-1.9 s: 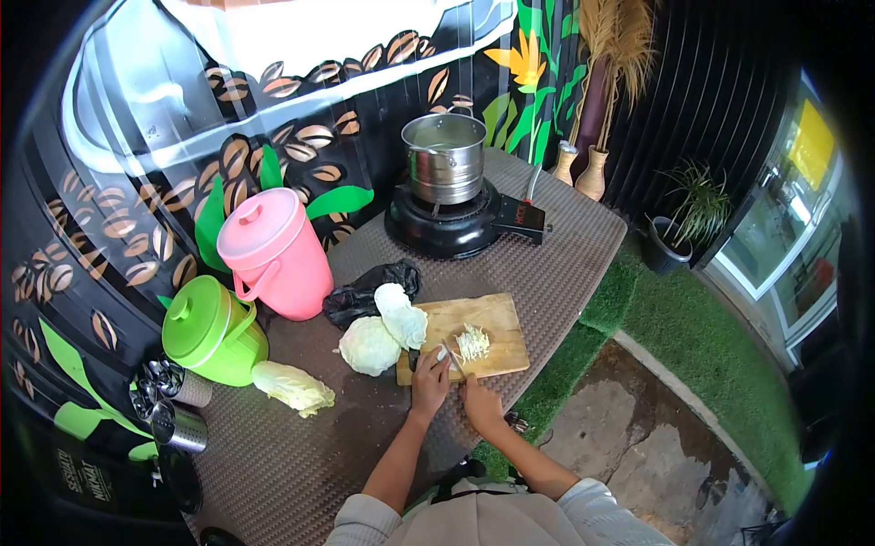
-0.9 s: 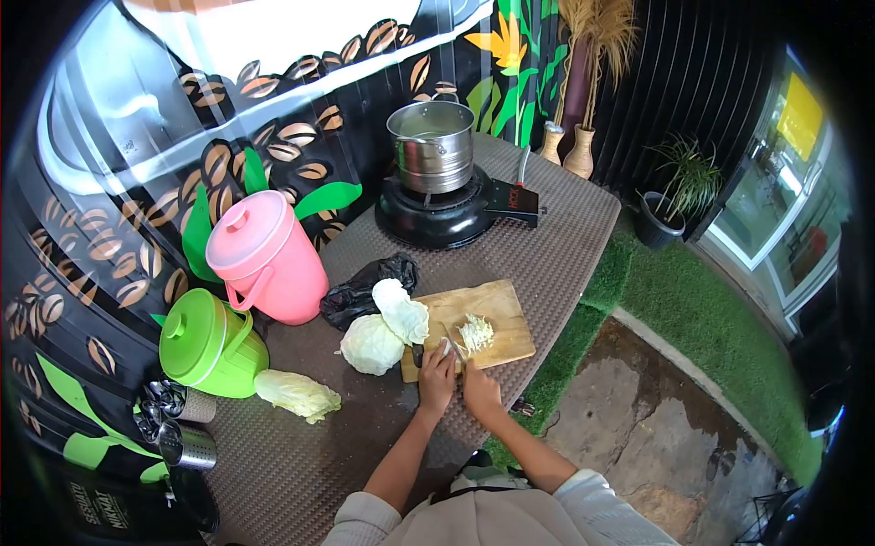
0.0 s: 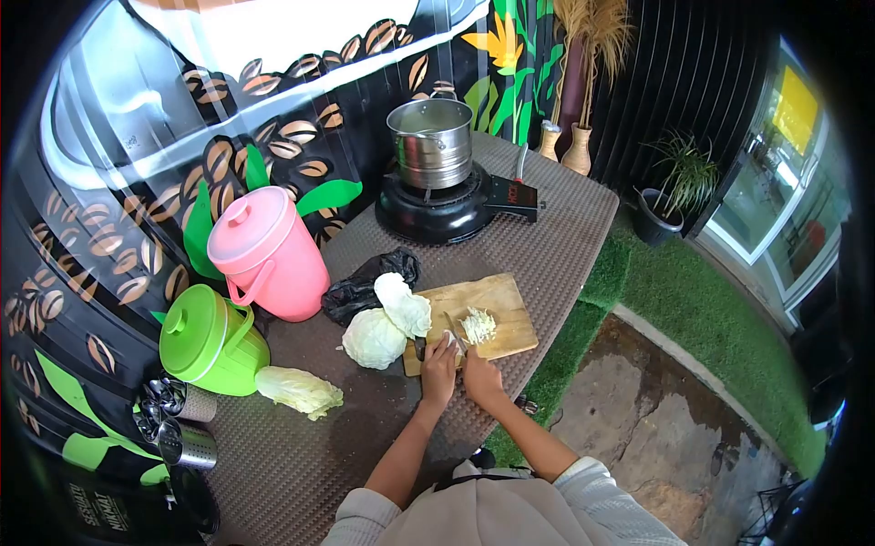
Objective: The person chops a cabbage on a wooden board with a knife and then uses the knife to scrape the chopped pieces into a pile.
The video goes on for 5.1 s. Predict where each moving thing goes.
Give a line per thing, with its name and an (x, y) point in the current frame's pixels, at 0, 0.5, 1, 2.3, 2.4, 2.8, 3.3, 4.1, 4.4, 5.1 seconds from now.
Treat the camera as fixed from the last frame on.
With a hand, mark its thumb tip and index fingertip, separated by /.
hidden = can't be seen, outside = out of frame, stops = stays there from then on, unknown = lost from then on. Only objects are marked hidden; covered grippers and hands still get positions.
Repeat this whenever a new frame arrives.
kitchen knife: (457, 334) (455, 329) (458, 338) (476, 335) (474, 336) (473, 338) stops
right hand: (467, 363)/(475, 358) (466, 357)/(472, 351) (468, 364)/(474, 358) (485, 360)/(494, 355) (485, 362)/(494, 359) (480, 367)/(491, 361) (478, 367)/(488, 359) stops

